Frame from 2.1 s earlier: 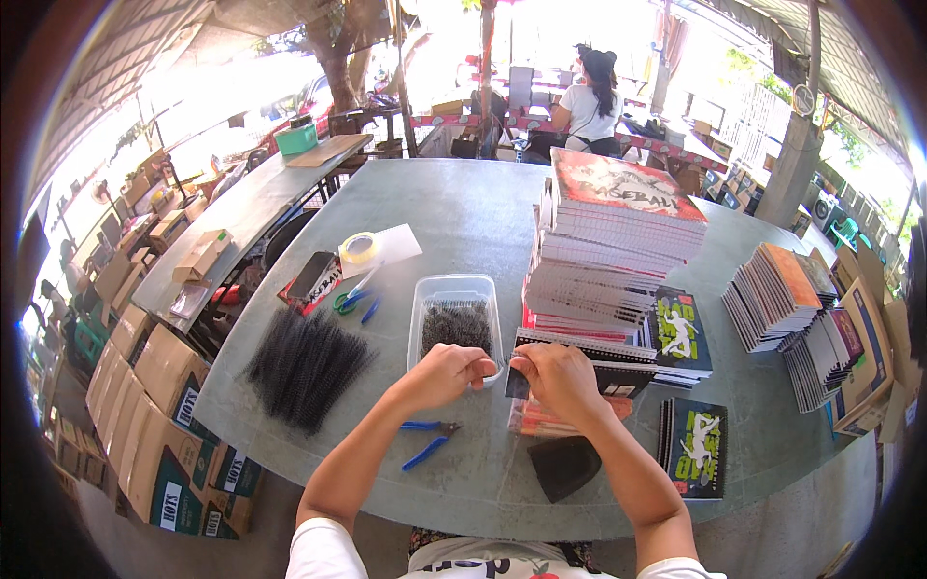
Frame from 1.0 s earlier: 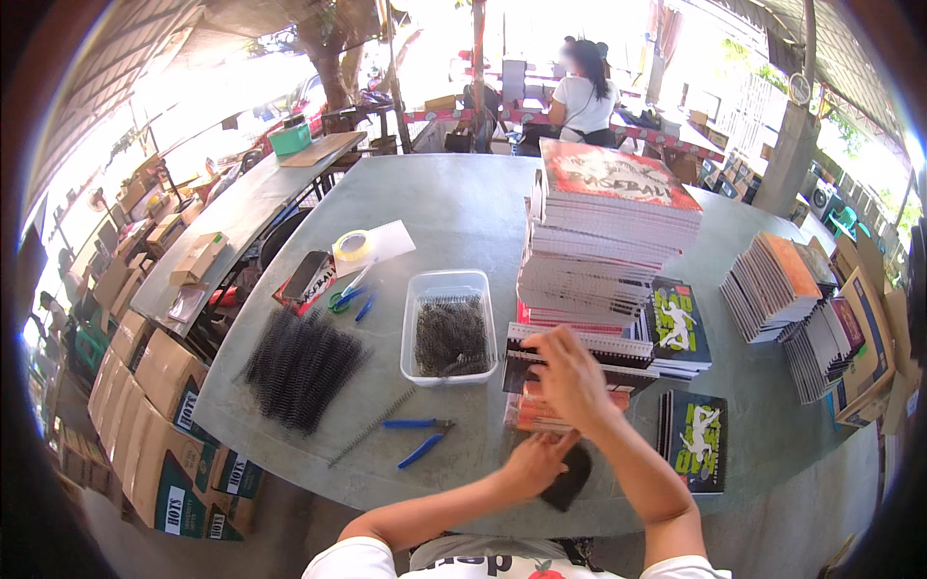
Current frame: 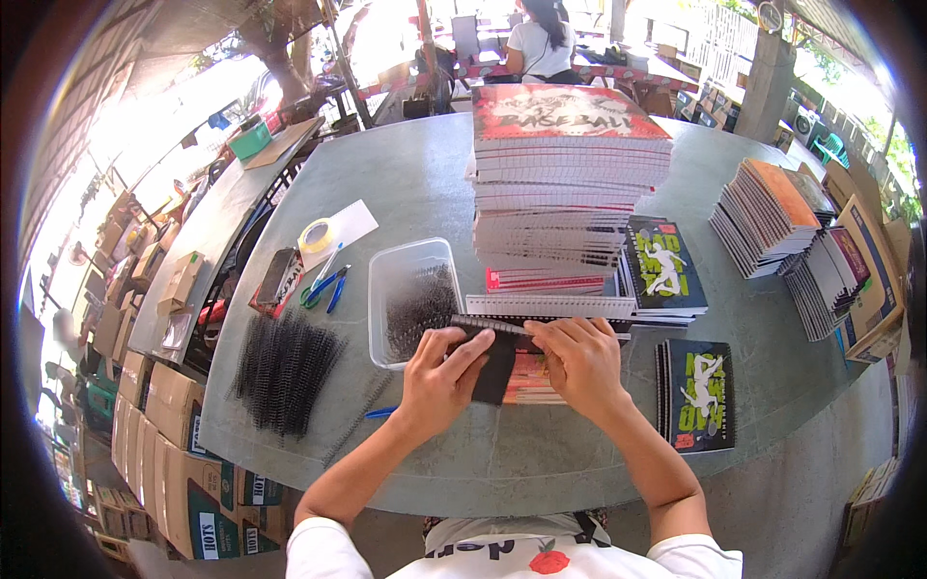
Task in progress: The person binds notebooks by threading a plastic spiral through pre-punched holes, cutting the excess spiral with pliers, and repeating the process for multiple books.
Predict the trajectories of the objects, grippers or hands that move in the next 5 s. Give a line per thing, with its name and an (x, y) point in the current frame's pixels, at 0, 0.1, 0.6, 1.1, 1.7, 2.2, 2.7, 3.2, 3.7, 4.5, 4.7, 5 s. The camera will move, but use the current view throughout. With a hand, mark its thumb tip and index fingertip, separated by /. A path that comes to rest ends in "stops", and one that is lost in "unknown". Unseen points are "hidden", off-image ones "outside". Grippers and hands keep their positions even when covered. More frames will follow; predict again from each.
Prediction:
black rubber pad: (492, 365) (453, 335) (516, 339) (531, 342) (563, 371) (472, 349) (526, 443) stops
black badminton notebook: (533, 337) (523, 335) (554, 341) (558, 338) (578, 339) (560, 342) (534, 340) (534, 343) (539, 336) (534, 342) (527, 344) (525, 342)
black plastic spiral coil: (485, 323) (509, 336) (539, 332) (556, 334) (581, 341) (553, 340) (528, 341) (531, 349) (535, 342) (529, 348) (523, 350) (522, 343)
left hand: (447, 347)/(446, 326) (453, 341)/(453, 317) (501, 338)/(509, 317) (513, 338)/(519, 316) (530, 333)/(535, 309) (434, 334)/(395, 308) (492, 364)/(507, 350) (494, 374)/(505, 352) (502, 357)/(503, 339) (501, 362)/(508, 338) (498, 361)/(501, 339) (496, 359)/(500, 337)
right hand: (543, 351)/(529, 334) (547, 352)/(531, 333) (587, 345)/(583, 332) (583, 341)/(580, 334) (587, 344)/(584, 337) (589, 345)/(587, 336) (557, 365)/(553, 344) (558, 364)/(549, 351) (559, 358)/(546, 332) (546, 356)/(539, 338) stops

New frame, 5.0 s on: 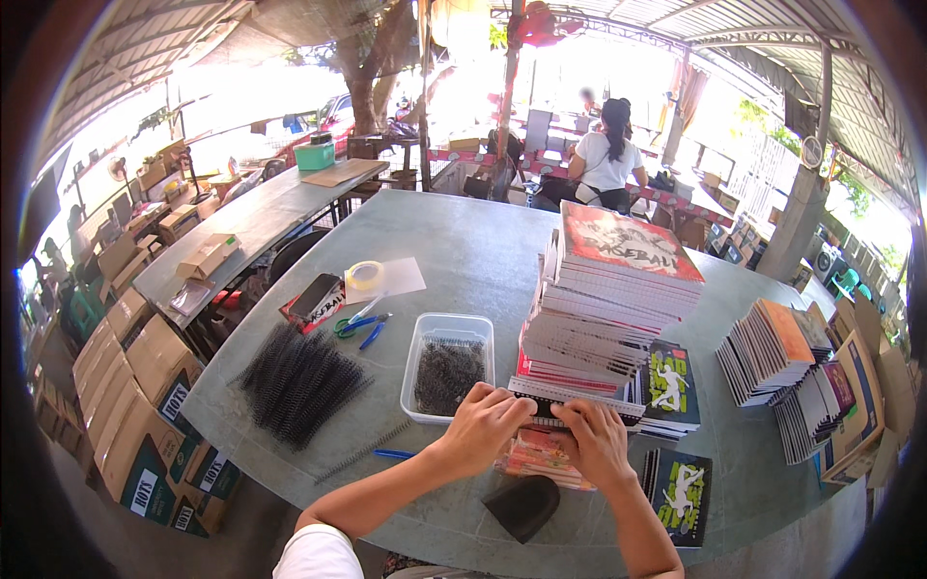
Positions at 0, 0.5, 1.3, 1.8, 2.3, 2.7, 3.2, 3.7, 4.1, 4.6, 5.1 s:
black rubber pad: (523, 508) (523, 508) (523, 508) (523, 508) (523, 508) (523, 508) (523, 508) (536, 421) (550, 452) (562, 456) (583, 452)
black badminton notebook: (547, 421) (551, 414) (550, 415) (546, 416) (551, 418) (553, 420) (545, 422) (570, 425) (564, 425) (573, 420) (572, 417)
black plastic spiral coil: (545, 421) (547, 415) (547, 416) (544, 417) (549, 420) (552, 421) (540, 412) (569, 425) (561, 418) (572, 412) (565, 404)
left hand: (520, 430)/(530, 412) (523, 431)/(534, 414) (529, 424)/(535, 405) (514, 430)/(526, 411) (526, 426)/(537, 408) (525, 432)/(541, 415) (540, 480)/(547, 464) (524, 450)/(539, 413) (536, 441)/(559, 424) (558, 436)/(573, 419) (581, 433)/(595, 419)
right hand: (560, 436)/(556, 419) (557, 438)/(552, 422) (559, 438)/(553, 414) (555, 436)/(551, 417) (561, 434)/(562, 419) (562, 435)/(559, 420) (556, 426)/(560, 417) (583, 433)/(578, 421) (590, 437)/(579, 418) (601, 436)/(601, 428) (609, 431)/(609, 422)

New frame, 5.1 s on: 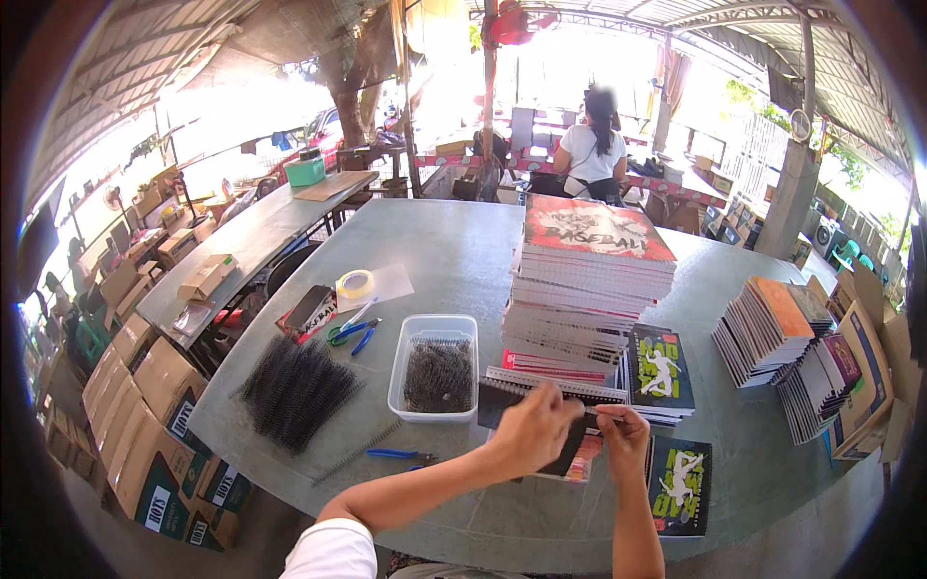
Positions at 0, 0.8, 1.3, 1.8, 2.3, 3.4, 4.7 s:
black rubber pad: (561, 441) (561, 494) (543, 532) stops
blue-handled cutting pliers: (406, 457) (406, 457) (406, 457) (406, 457) (406, 457) (453, 410) (457, 463)
black badminton notebook: (558, 408) (543, 410) (565, 421) (536, 415) (536, 415) (532, 411) (554, 414)
black plastic spiral coil: (547, 395) (544, 398) (569, 415) (540, 407) (534, 406) (522, 393) (549, 404)
left hand: (563, 423)/(575, 409) (576, 466)/(587, 450) (567, 424)/(560, 415) (608, 439)/(609, 419) (610, 434)/(616, 420) (458, 434)/(464, 418) (446, 480)/(446, 449)
right hand: (596, 420)/(597, 411) (610, 415)/(596, 410) (597, 425)/(598, 416) (599, 436)/(602, 423) (614, 439)/(614, 427) (487, 384)/(480, 367) (478, 428)/(462, 406)

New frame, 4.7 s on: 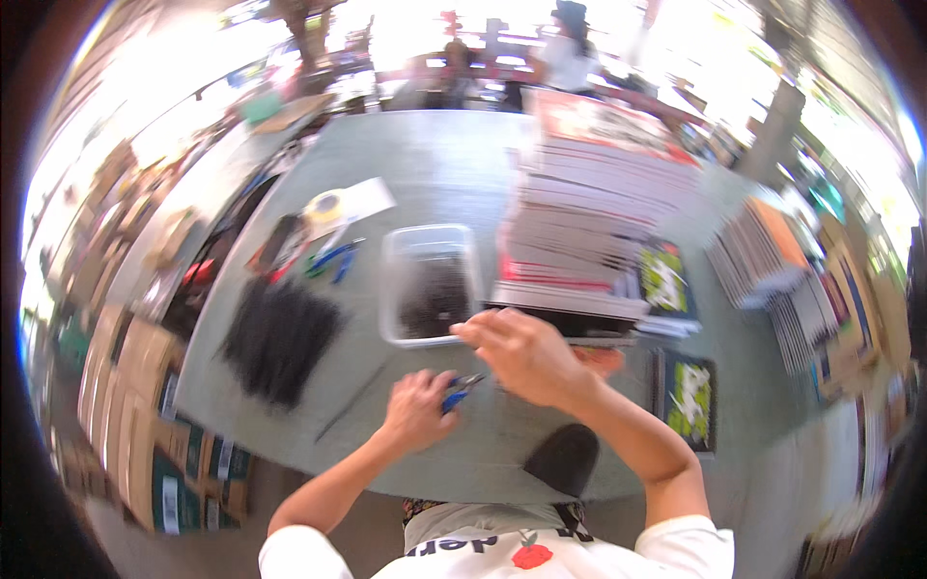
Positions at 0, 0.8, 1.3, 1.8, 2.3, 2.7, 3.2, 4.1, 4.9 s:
blue-handled cutting pliers: (459, 392) (445, 412) stops
black badminton notebook: (572, 329) (678, 400) stops
black badminton notebook: (572, 305) (572, 305) (575, 316) (570, 326) (576, 330) (579, 330) (574, 327) (575, 333) (565, 329)
black plastic spiral coil: (572, 318) (709, 401) stops
black plastic spiral coil: (352, 401) (356, 377) (359, 363) (396, 371) (426, 362) (440, 349) (408, 348) (466, 320) (452, 313)
left hand: (448, 411)/(442, 377) (387, 370)/(373, 343) (362, 368)/(355, 366) (404, 357)/(405, 345) (420, 362)/(440, 363) (439, 352)/(449, 356) (358, 379)/(344, 370) (471, 325)/(464, 314) (450, 326)/(452, 302)
right hand: (480, 351)/(460, 328) (638, 375)/(648, 366) (496, 304)/(498, 285) (483, 324)/(503, 318) (484, 328)/(489, 321) (485, 331)/(486, 321) (470, 332)/(466, 309) (496, 315)/(486, 307) (483, 306)/(488, 297)

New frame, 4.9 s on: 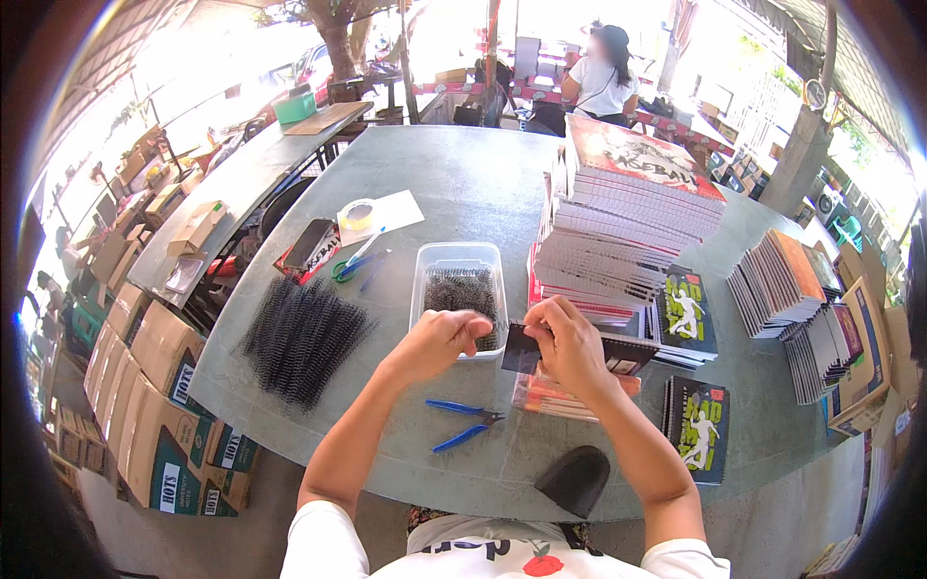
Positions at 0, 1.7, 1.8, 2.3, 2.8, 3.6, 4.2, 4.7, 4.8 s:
black rubber pad: (575, 481) (511, 334) (540, 323) (552, 375) (574, 379) (592, 390) (624, 362) (580, 448) (580, 448)
black badminton notebook: (597, 355) (559, 353) (556, 353) (576, 348) (595, 350) (593, 340) (584, 347) (566, 353) (567, 348)
black plastic spiral coil: (490, 330) (543, 350) (550, 341) (546, 328) (576, 330) (589, 323) (590, 329) (567, 343) (565, 338)
left hand: (484, 342)/(488, 319) (501, 341)/(507, 319) (498, 332)/(506, 310) (519, 344)/(536, 322) (556, 360)/(569, 345) (588, 353)/(600, 334) (616, 359)/(633, 338) (637, 379)/(646, 358) (636, 376)/(645, 356)
right hand: (519, 326)/(524, 318) (579, 366)/(579, 354) (578, 365)/(579, 353) (581, 361)/(584, 350) (619, 366)/(619, 354) (637, 352)/(622, 349) (652, 347)/(620, 345) (625, 373)/(623, 352) (628, 375)/(625, 356)

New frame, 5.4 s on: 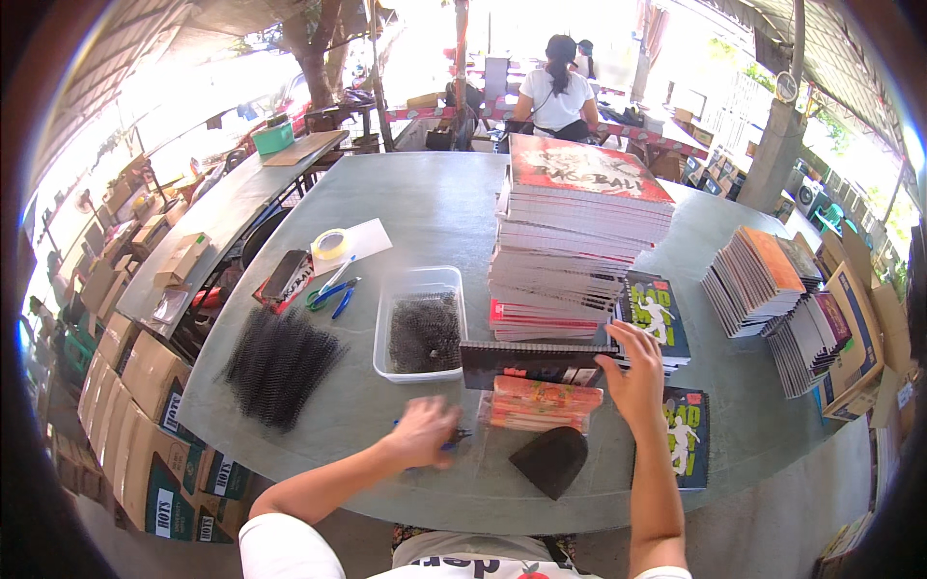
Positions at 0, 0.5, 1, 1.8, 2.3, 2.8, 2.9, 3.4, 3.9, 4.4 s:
blue-handled cutting pliers: (442, 437) (443, 432) (451, 356) (441, 381) (434, 391) (440, 389) (432, 398) (441, 426) (433, 420) (434, 421)
black badminton notebook: (537, 363) (546, 356) (553, 359) (556, 363) (663, 391) (674, 452) stops
black plastic spiral coil: (537, 347) (547, 333) (548, 343) (547, 344) (673, 377) (706, 446) stops
bunch of unbound black notebooks: (655, 316) (655, 316) (655, 316) (655, 316) (655, 316) (655, 316) (655, 316) (655, 316) (661, 323) (650, 377)
left hand: (450, 450)/(467, 414) (447, 432)/(454, 418) (464, 366)/(468, 366) (455, 372)/(462, 370) (435, 386)/(442, 381) (443, 396)/(444, 386) (437, 406)/(435, 394) (432, 438)/(429, 410) (432, 431)/(422, 403) (560, 404)/(540, 347)
right hand: (600, 358)/(609, 330) (486, 328)/(485, 308) (476, 342)/(461, 328) (465, 337)/(461, 318) (710, 396)/(704, 382) (708, 432)/(711, 428) (707, 434)/(711, 430) (646, 378)/(654, 350) (636, 370)/(633, 354) (739, 374)/(738, 358)

